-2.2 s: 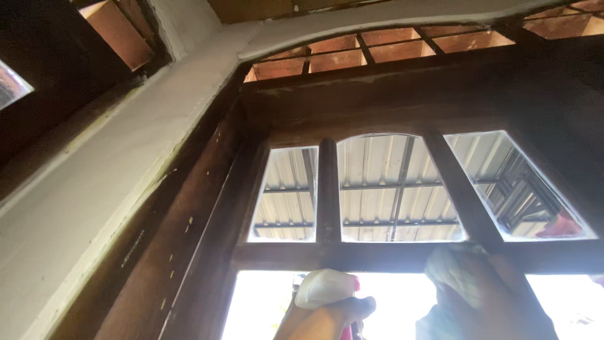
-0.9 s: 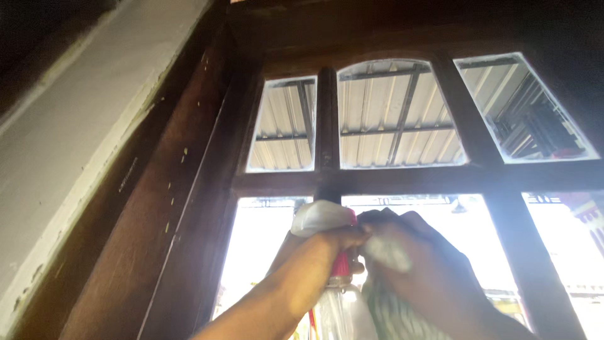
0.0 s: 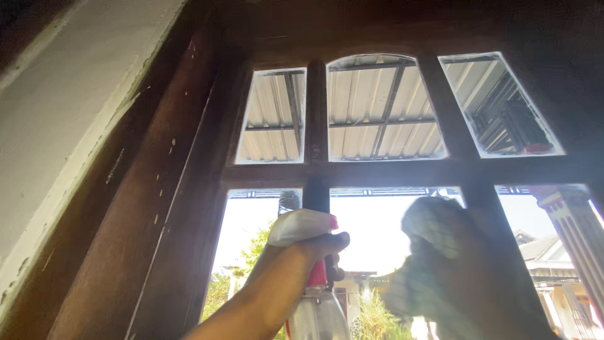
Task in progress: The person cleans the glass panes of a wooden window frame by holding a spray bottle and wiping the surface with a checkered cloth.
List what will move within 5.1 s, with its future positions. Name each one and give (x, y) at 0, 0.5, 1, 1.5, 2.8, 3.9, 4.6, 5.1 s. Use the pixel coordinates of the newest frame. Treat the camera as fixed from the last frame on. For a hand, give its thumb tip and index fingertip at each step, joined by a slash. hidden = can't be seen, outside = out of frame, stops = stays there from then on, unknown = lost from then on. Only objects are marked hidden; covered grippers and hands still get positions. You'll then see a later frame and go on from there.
clear spray bottle with white and pink trigger head: (313, 281) (317, 290) (314, 304) (319, 331) outside outside outside outside
white and green checkered cloth: (427, 255) (423, 268) (433, 285) (445, 319) outside outside outside outside
left hand: (371, 250)/(364, 249) (350, 246)/(344, 247) (343, 256)/(333, 244) (357, 284)/(347, 264) outside outside outside outside
right hand: (395, 276)/(392, 232) (407, 255)/(411, 211) (413, 272)/(397, 259) (426, 311)/(413, 269) outside outside outside outside

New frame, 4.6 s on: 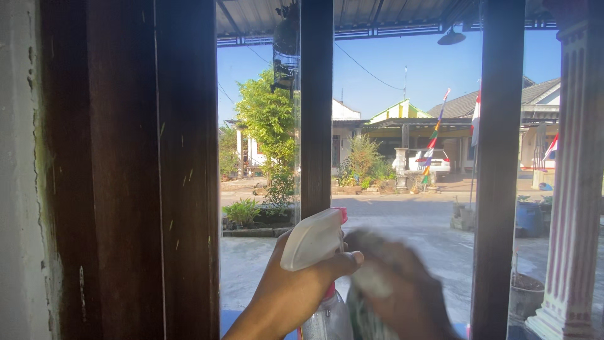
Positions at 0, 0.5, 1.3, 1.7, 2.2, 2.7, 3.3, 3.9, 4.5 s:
clear spray bottle with white and pink trigger head: (323, 283) (345, 320) outside outside outside outside outside outside outside
white and green checkered cloth: (373, 283) (386, 316) outside outside outside outside outside outside outside
left hand: (358, 258)/(344, 258) (386, 301)/(367, 280) outside/(356, 315) outside/(353, 336) outside/(383, 328) outside outside outside outside
right hand: (373, 277)/(384, 245) (379, 312)/(390, 274) outside/(423, 321) outside outside outside outside outside/(579, 329) outside/(551, 328)

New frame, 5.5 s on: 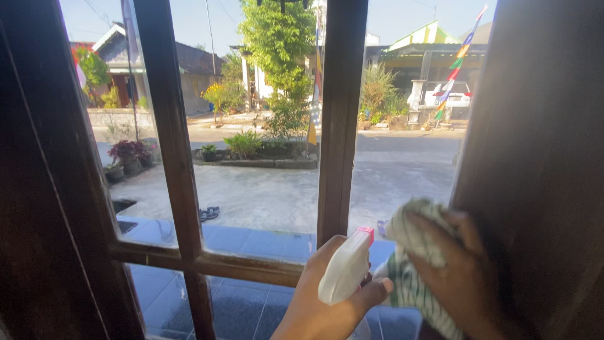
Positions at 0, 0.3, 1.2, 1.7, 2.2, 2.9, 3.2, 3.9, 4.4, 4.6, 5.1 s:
clear spray bottle with white and pink trigger head: (347, 283) (339, 252) (329, 191) (326, 179) (319, 138) (337, 83) (345, 61) (326, 32) (324, 25) (319, 10) outside
white and green checkered cloth: (417, 257) (387, 259) (398, 166) (403, 146) (408, 106) (409, 91) (439, 61) (416, 7) outside outside outside
left hand: (388, 284)/(370, 260) (383, 258)/(365, 224) (363, 172)/(352, 163) (363, 161)/(353, 135) (356, 106)/(341, 88) (388, 54)/(375, 38) (392, 47)/(377, 25) (385, 0)/outside outside outside outside
right hand: (407, 258)/(408, 216) (385, 263)/(381, 221) (392, 164)/(398, 127) (386, 144)/(382, 104) (392, 95)/(400, 48) (397, 89)/(404, 51) (422, 88)/(416, 45) outside outside outside outside

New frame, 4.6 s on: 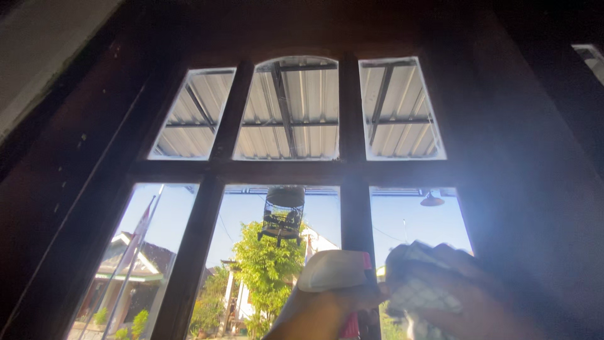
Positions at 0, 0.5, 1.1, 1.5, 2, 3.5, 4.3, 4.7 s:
clear spray bottle with white and pink trigger head: (342, 291) (360, 266) (350, 261) (355, 262) (356, 269) (378, 269) (358, 263) (352, 263)
white and green checkered cloth: (420, 285) (454, 252) (448, 242) (424, 247) (426, 252) (433, 267) (450, 239) (417, 257)
left hand: (394, 282)/(379, 266) (399, 266)/(385, 255) (396, 259)/(384, 253) (400, 266)/(388, 261) (406, 279)/(392, 274) (409, 240)/(398, 223) (381, 215)/(370, 220) (371, 212)/(363, 221)
right hand: (407, 284)/(401, 240) (439, 244)/(457, 205) (430, 230)/(437, 195) (414, 243)/(420, 199) (420, 252)/(415, 209) (417, 265)/(418, 232) (428, 250)/(429, 202) (406, 278)/(398, 228)

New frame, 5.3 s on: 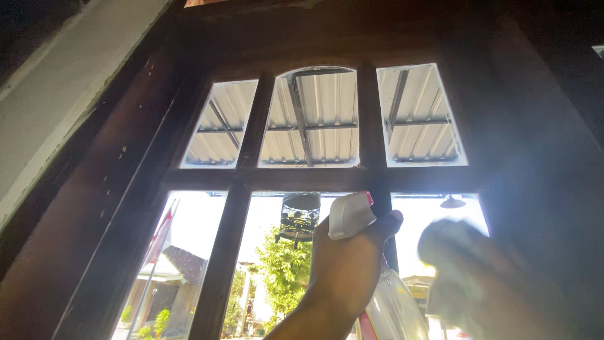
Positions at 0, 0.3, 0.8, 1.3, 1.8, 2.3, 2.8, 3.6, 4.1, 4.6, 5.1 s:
clear spray bottle with white and pink trigger head: (376, 269) (376, 301) outside outside outside outside outside outside outside hidden hidden
white and green checkered cloth: (451, 269) (446, 310) outside outside outside outside outside outside hidden hidden hidden
left hand: (397, 214)/(383, 222) (394, 239)/(383, 238) outside/(411, 326) outside outside outside outside outside unknown
right hand: (438, 287)/(438, 232) (431, 332)/(434, 271) outside outside outside outside outside outside unknown

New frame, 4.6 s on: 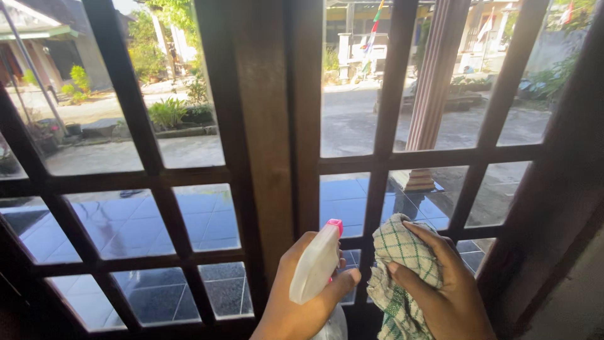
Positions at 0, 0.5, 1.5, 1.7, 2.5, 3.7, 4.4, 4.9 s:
clear spray bottle with white and pink trigger head: (321, 281) (340, 307) (314, 337) (313, 334) (319, 330) (298, 333) outside outside
white and green checkered cloth: (404, 269) (406, 288) (358, 324) (358, 325) (361, 320) (332, 314) (321, 308) (327, 324)
left hand: (357, 275)/(344, 249) (364, 306)/(356, 275) (321, 332)/(323, 324) (320, 330)/(320, 328) (326, 339)/(320, 328) (308, 327)/(301, 314) (299, 336)/(294, 320) outside/(294, 333)
right hand: (391, 264)/(400, 227) (394, 281)/(401, 245) (352, 337)/(358, 304) (354, 338)/(360, 308) (347, 332)/(351, 308) (329, 328)/(324, 300) (316, 316)/(319, 294) (318, 330)/(325, 310)

